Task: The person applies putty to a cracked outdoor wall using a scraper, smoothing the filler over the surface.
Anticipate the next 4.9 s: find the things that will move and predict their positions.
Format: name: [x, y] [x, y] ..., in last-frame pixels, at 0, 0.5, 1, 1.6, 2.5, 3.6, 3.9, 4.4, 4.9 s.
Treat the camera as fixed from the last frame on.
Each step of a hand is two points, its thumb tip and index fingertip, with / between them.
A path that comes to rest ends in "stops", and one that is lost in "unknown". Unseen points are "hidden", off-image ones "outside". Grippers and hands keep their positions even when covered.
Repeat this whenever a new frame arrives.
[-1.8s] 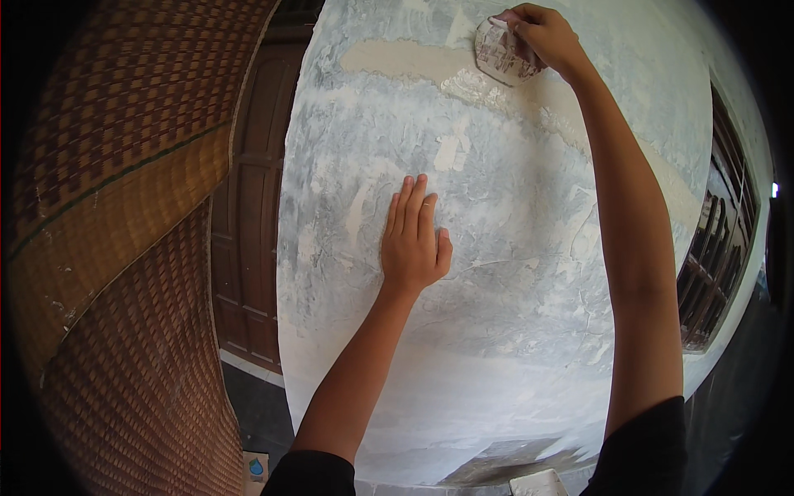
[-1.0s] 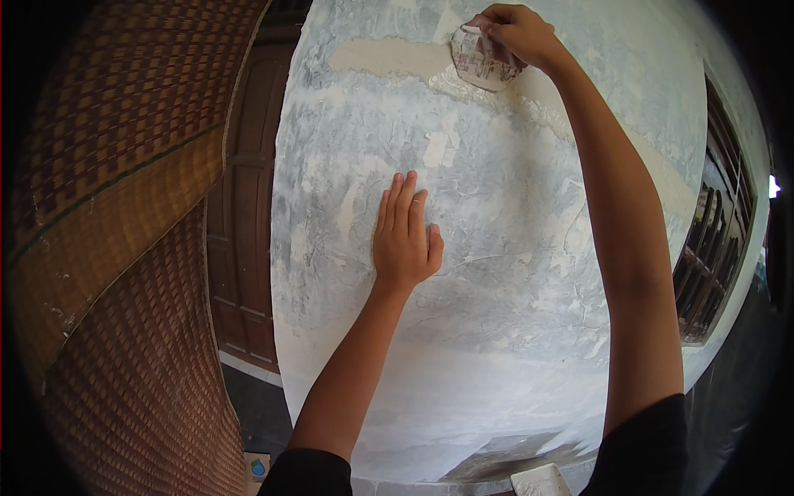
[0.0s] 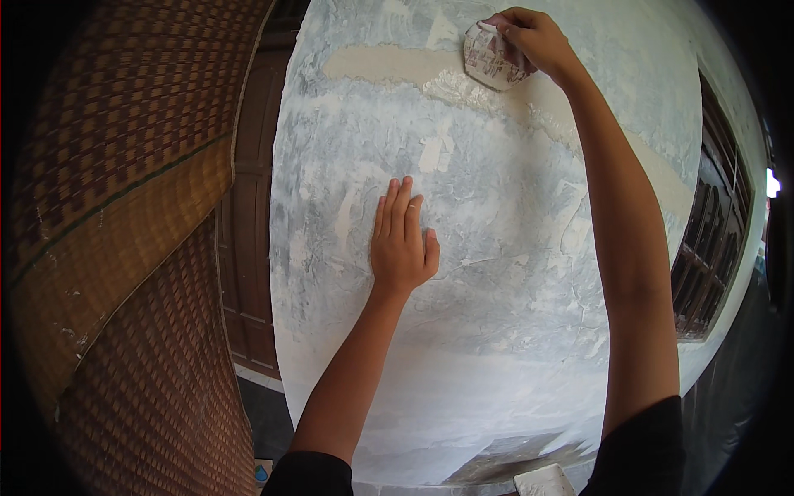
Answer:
putty-covered red scraper: [498, 55] [507, 88] [488, 69] [479, 66] [498, 64] [523, 63] [522, 87] [554, 295] [563, 434]
left hand: [424, 231]/[418, 197] [422, 229]/[415, 197] [424, 230]/[417, 198] [426, 230]/[420, 198] [430, 228]/[422, 196] [421, 228]/[415, 198] [422, 225]/[415, 199] [515, 388]/[517, 376] [517, 470]/[512, 472]
right hand: [496, 24]/[492, 24] [524, 59]/[514, 55] [481, 37]/[477, 37] [464, 31]/[454, 32] [497, 28]/[485, 24] [535, 36]/[526, 39] [539, 63]/[524, 65] [574, 281]/[567, 279] [576, 429]/[575, 428]

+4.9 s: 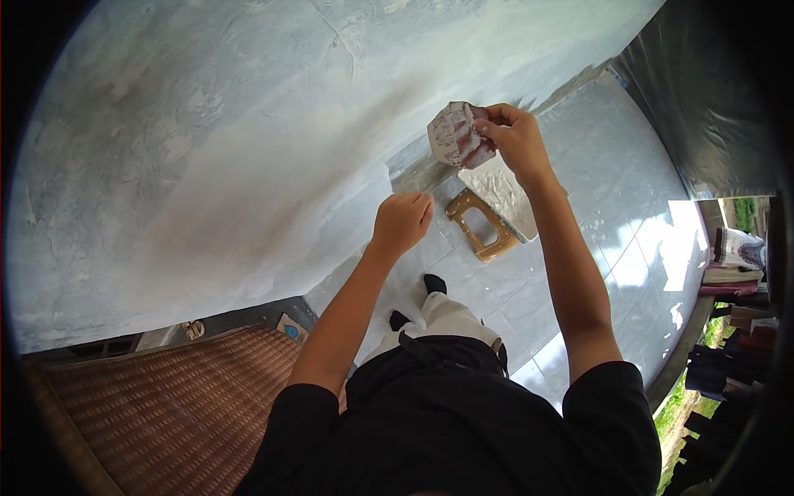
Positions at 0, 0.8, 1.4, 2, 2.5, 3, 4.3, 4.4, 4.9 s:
putty-covered red scraper: [460, 135] [503, 198] [485, 184] [476, 182] [484, 183] [495, 191] hidden hidden hidden
left hand: [431, 206]/[427, 210] [447, 246]/[447, 240] [449, 244]/[449, 239] [448, 250]/[447, 244] [445, 251]/[444, 246] [448, 240]/[449, 234] unknown
right hand: [478, 123]/[477, 119] [511, 197]/[512, 194] [492, 182]/[493, 181] [484, 178]/[480, 177] [494, 181]/[493, 180] [505, 198]/[504, 197] unknown

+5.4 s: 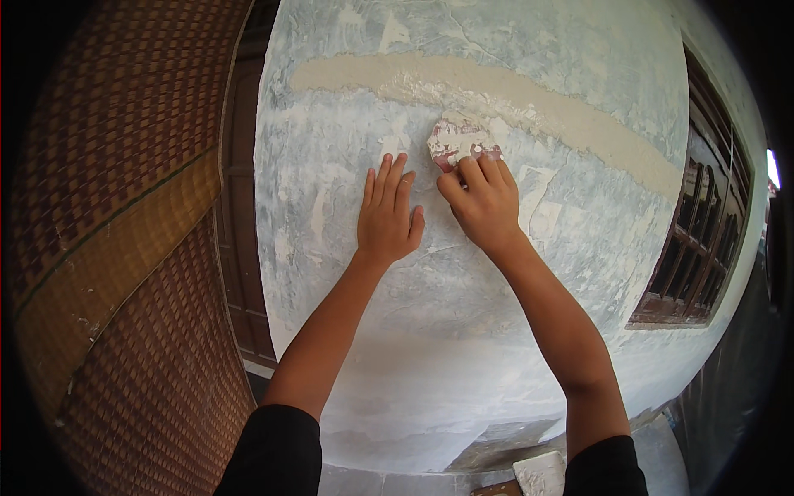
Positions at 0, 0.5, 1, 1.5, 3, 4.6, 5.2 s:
putty-covered red scraper: [463, 144] [455, 134] [456, 137] [497, 149] [498, 94] [463, 82] [474, 60]
right hand: [451, 177]/[453, 187] [430, 162]/[432, 162] [428, 173]/[431, 172] [505, 174]/[513, 179] [522, 73]/[513, 68] [455, 51]/[447, 53] [473, 35]/[465, 32]

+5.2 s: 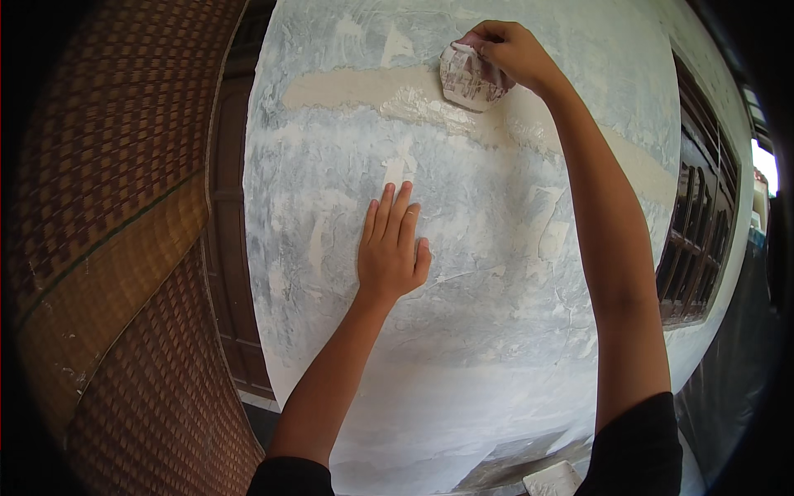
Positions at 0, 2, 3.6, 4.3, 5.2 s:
putty-covered red scraper: [475, 74] [464, 80] [464, 81] [468, 83] [527, 101]
right hand: [475, 48]/[465, 46] [468, 42]/[459, 41] [464, 44]/[458, 49] [466, 46]/[458, 47] [533, 77]/[524, 76]

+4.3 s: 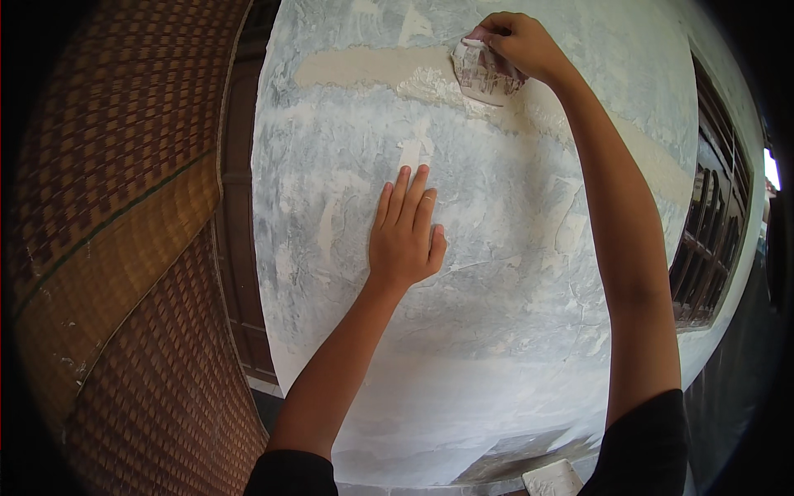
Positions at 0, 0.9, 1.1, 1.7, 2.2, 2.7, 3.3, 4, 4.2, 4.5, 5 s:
putty-covered red scraper: [488, 68] [547, 90] [552, 105] [561, 112] [541, 109] [546, 113] [543, 122] [527, 127] [544, 127] [542, 127] [551, 175]
right hand: [486, 31]/[478, 31] [554, 66]/[545, 64] [564, 73]/[553, 65] [578, 84]/[569, 88] [562, 80]/[555, 86] [566, 85]/[562, 94] [573, 136]/[572, 133] [557, 124]/[554, 125] [573, 125]/[570, 124] [571, 124]/[567, 124] [582, 185]/[581, 182]

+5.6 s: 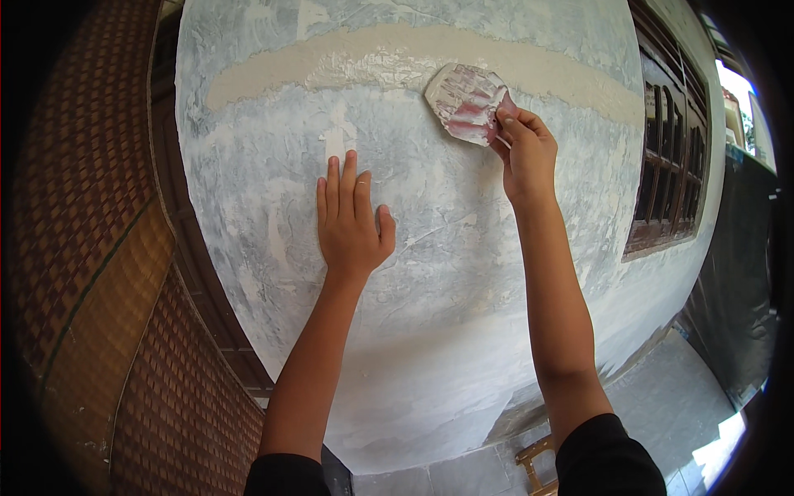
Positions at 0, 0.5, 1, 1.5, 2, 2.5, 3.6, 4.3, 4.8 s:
putty-covered red scraper: [469, 104] [473, 118] [480, 123] [477, 120] [475, 108] [476, 108] [491, 105] [510, 102] [501, 102]
right hand: [506, 115]/[504, 115] [505, 126]/[504, 125] [506, 133]/[506, 132] [511, 127]/[509, 126] [511, 113]/[509, 112] [514, 107]/[511, 106] [520, 98]/[518, 95] [532, 95]/[529, 92] [528, 94]/[526, 90]

